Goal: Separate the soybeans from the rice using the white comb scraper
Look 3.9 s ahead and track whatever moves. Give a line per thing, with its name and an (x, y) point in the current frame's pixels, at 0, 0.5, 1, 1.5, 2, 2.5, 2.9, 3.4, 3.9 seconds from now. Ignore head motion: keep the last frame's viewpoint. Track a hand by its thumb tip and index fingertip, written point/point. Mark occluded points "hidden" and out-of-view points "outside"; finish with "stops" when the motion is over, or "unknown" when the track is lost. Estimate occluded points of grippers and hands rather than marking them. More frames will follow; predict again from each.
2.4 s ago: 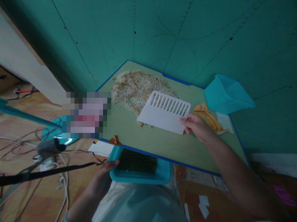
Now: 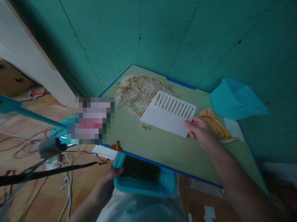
white comb scraper: (169, 114) (168, 116) (167, 118) (166, 120) (164, 122) (160, 129) (157, 142) (159, 144) (159, 144)
blue tub of beans: (148, 175) (149, 175) (146, 174) (146, 173) (144, 174) (143, 174) (142, 175) (139, 183) (139, 187)
small cluster of soybeans: (146, 127) (145, 127) (145, 128) (144, 132) (143, 136) (140, 146) (142, 156) (139, 159) hidden
right hand: (183, 120)/(185, 123) (184, 123)/(184, 125) (182, 124)/(183, 125) (182, 126)/(183, 126) (181, 127)/(180, 126) (177, 132)/(175, 131) (178, 154)/(170, 148) (179, 158)/(169, 150) (178, 157)/(168, 150)

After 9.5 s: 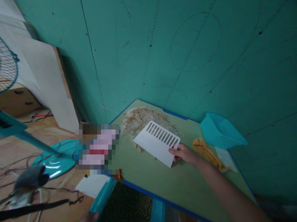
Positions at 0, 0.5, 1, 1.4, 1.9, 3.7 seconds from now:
white comb scraper: (158, 143) (156, 147) (155, 152) (156, 160) (157, 171) (162, 146)
blue tub of beans: hidden hidden (130, 207) (136, 208) (137, 209) (129, 208)
small cluster of soybeans: (140, 149) (139, 155) (138, 161) (136, 171) (132, 182) hidden
right hand: (168, 150)/(169, 154) (168, 154)/(169, 157) (168, 159)/(170, 163) (170, 167)/(170, 170) (173, 181)/(172, 184) (170, 153)/(172, 157)

